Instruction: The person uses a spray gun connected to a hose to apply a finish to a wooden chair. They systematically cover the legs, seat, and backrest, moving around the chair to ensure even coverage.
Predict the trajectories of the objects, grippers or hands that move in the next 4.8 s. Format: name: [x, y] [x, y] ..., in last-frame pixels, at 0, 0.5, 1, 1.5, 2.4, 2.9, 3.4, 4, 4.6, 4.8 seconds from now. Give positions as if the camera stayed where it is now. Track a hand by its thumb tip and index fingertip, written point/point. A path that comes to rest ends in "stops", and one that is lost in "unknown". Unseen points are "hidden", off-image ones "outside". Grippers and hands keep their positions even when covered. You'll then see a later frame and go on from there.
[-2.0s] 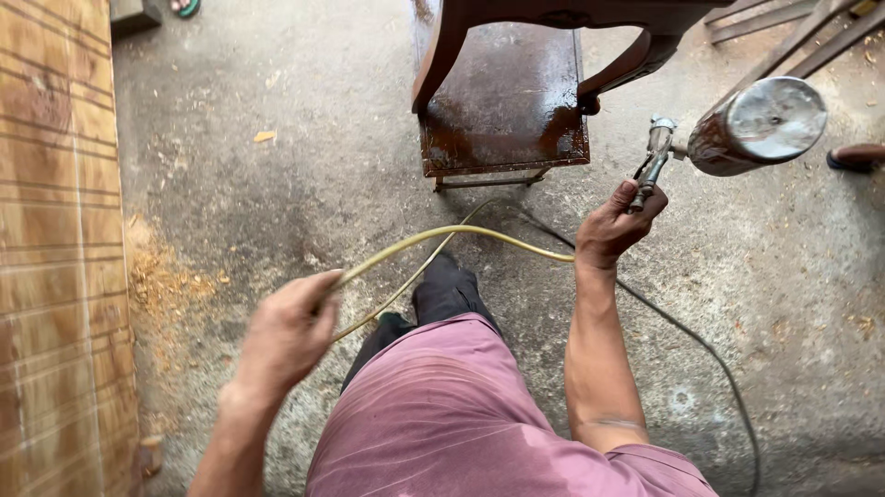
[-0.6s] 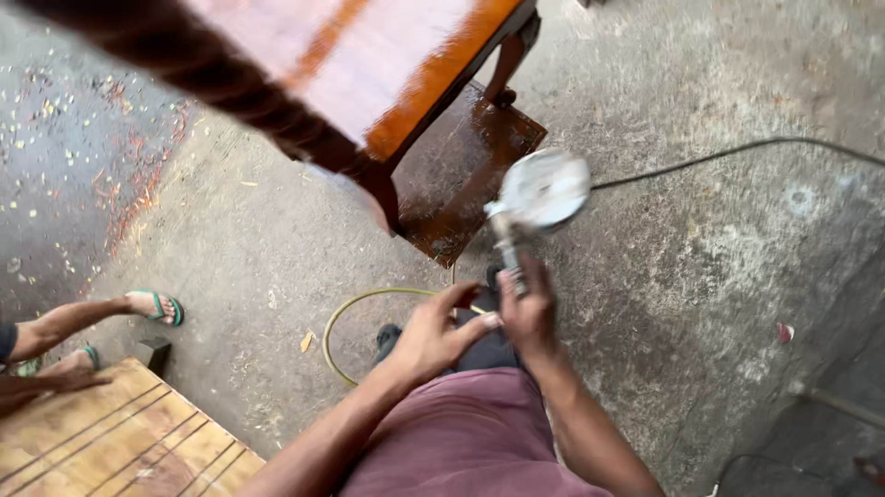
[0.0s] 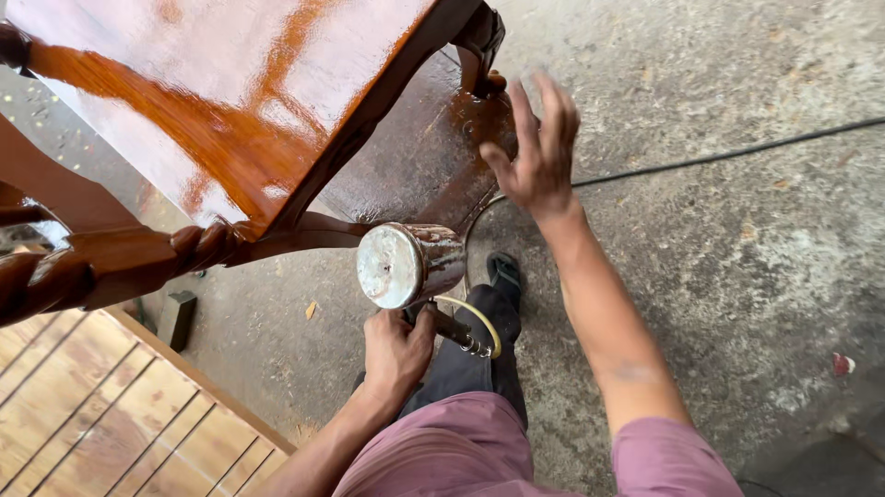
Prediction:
metal spray gun with paint cup: [415, 280] [407, 269] [405, 275] [477, 244] [859, 248] [707, 147] [757, 137] [700, 141] [544, 298] [492, 328]
yellow air hose: [477, 313] [472, 298] [474, 301] [403, 310] [553, 327] [511, 281] [528, 292] [504, 267] [475, 346] [453, 374]
left hand: [427, 309]/[426, 315] [423, 295]/[420, 303] [418, 298]/[417, 302] [477, 285]/[465, 287] [487, 302]/[487, 300] [421, 295]/[416, 288] [428, 298]/[425, 292] [419, 311]/[417, 300] [425, 326]/[428, 322] [408, 348]/[412, 340]
right hand: [487, 150]/[515, 83] [459, 124]/[504, 67] [470, 104]/[521, 64] [470, 324]/[494, 273] [830, 305]/[786, 232] [700, 167]/[651, 180] [757, 192]/[679, 186] [677, 155]/[643, 165] [539, 363]/[548, 333] [489, 396]/[508, 366]

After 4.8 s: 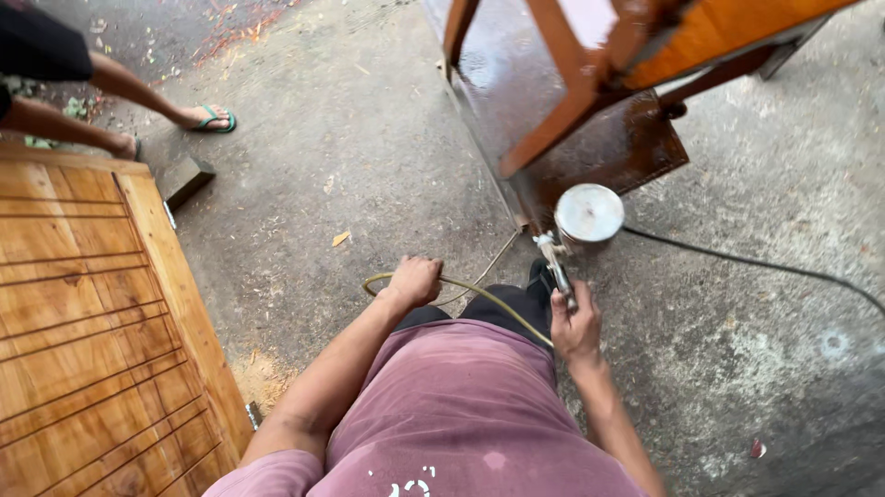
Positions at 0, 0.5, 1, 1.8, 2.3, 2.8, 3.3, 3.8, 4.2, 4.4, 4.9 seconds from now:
metal spray gun with paint cup: [567, 237] [507, 176] [442, 71] outside outside outside outside outside outside outside outside
yellow air hose: [491, 297] [402, 229] [370, 117] [337, 2] outside outside outside outside [292, 49] [323, 22] outside
left hand: [432, 280]/[434, 275] [347, 201]/[357, 196] [334, 89]/[342, 87] [349, 12]/[361, 18] outside outside outside outside [314, 101]/[339, 116] [354, 84]/[359, 89] [346, 36]/[344, 35]
right hand: [555, 294]/[564, 280] [477, 231]/[476, 219] [413, 110]/[422, 110] outside outside outside outside outside outside outside outside

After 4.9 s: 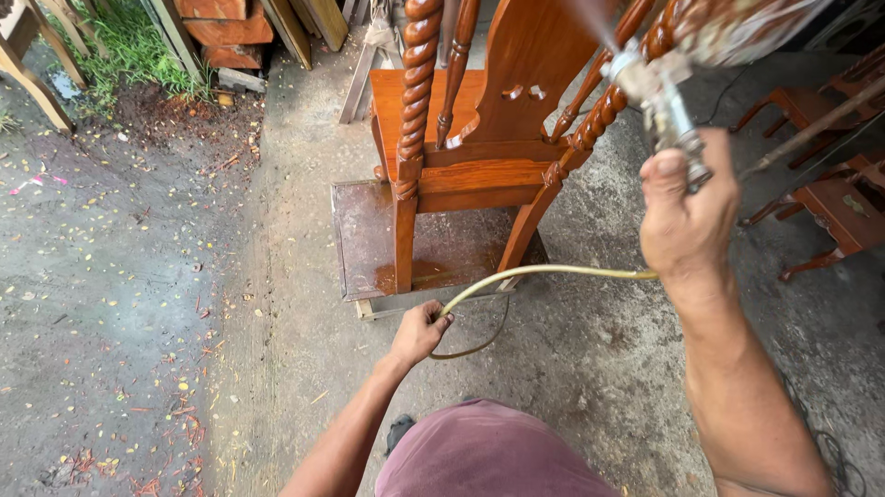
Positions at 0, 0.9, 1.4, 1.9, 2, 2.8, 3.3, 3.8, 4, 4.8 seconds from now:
metal spray gun with paint cup: [671, 76] [696, 47] [627, 115] [636, 92] [698, 47] [790, 103] outside outside outside [681, 135]
yellow air hose: [546, 268] [554, 254] [547, 279] [556, 272] [576, 248] [630, 267] [687, 200] [594, 173] [538, 201] [539, 296]
left hand: [450, 318]/[440, 323] [462, 318]/[453, 326] [459, 315]/[451, 317] [464, 319]/[455, 323] [472, 309]/[462, 314] [508, 309]/[503, 312] [530, 264]/[521, 267] [470, 251]/[466, 250] [443, 265]/[438, 264] [539, 165]/[537, 153]
right hand: [672, 158]/[662, 163] [701, 131]/[690, 126] [625, 198]/[639, 197] [641, 162]/[649, 169] [704, 115]/[700, 123] [781, 156]/[747, 160] outside outside outside [689, 248]/[639, 201]

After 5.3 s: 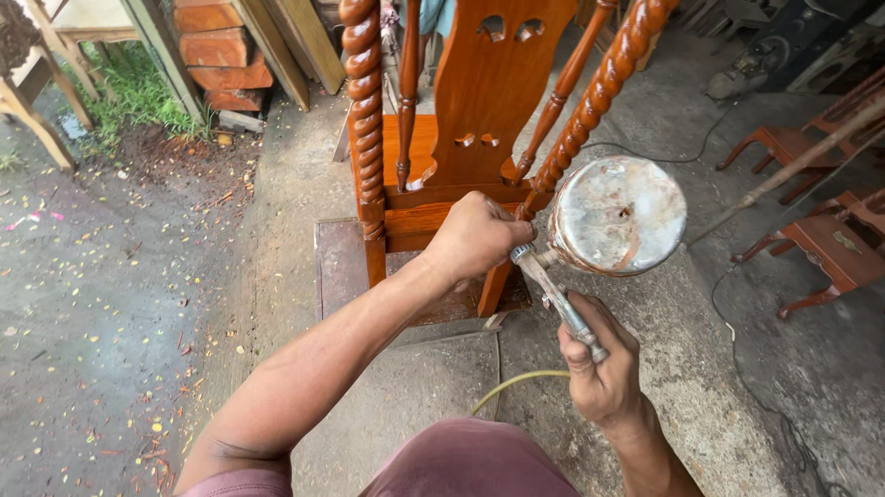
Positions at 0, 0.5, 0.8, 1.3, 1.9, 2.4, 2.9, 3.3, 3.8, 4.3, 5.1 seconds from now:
metal spray gun with paint cup: [574, 253] [652, 91] [713, 37] [785, 37] outside outside outside [486, 36] hidden hidden [346, 285]
yellow air hose: [519, 378] [545, 300] [557, 274] [557, 275] [549, 247] [573, 236] [568, 207] [566, 267] [585, 173] [527, 257] [399, 377]
left hand: [525, 233]/[504, 254] [528, 275]/[526, 230] [517, 307]/[514, 299] [444, 318]/[440, 312] [448, 314]/[443, 307] [455, 308]/[452, 303] [470, 305]/[465, 302] [471, 322]/[468, 315] [484, 301]/[482, 281] [468, 321]/[467, 314] [378, 406]/[372, 406]
right hand: [579, 344]/[563, 296] [662, 197]/[613, 146] [737, 104]/[660, 108] [784, 76]/[720, 105] [775, 21]/[684, 43] outside/[778, 0] outside [537, 85]/[567, 100] unknown

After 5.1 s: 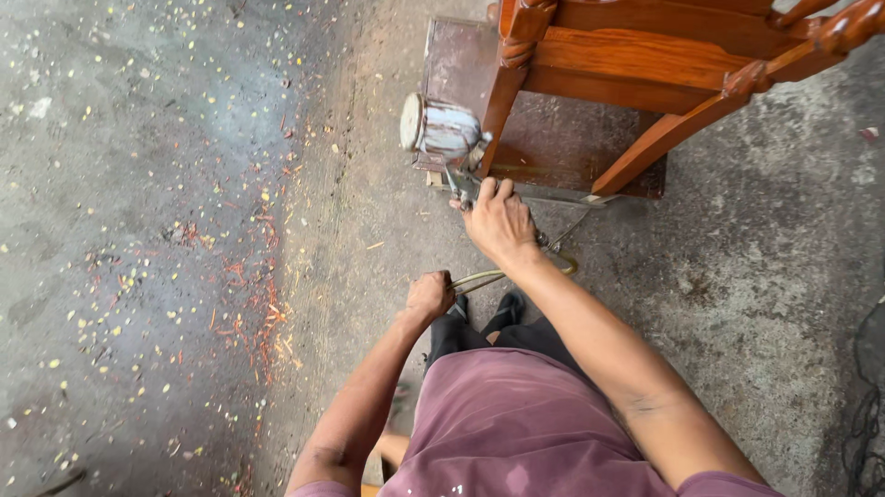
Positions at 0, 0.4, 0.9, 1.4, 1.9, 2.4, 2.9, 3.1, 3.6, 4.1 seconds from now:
metal spray gun with paint cup: [456, 159] [487, 172] [747, 193] outside hidden hidden hidden hidden [688, 236] [510, 167]
yellow air hose: [484, 275] [481, 280] [559, 272] [649, 328] outside [788, 405] [734, 335] [761, 324] [547, 365] [447, 290]
left hand: [453, 289]/[447, 286] [430, 288]/[430, 286] [474, 272]/[471, 269] [551, 286]/[549, 279] [679, 337]/[691, 322] [630, 332]/[629, 317] [603, 296]/[606, 284] [603, 301]/[604, 286] [497, 322]/[500, 318] [420, 290]/[423, 285]
right hand: [457, 205]/[492, 190] [487, 218]/[508, 213] [689, 244]/[690, 243] outside unknown

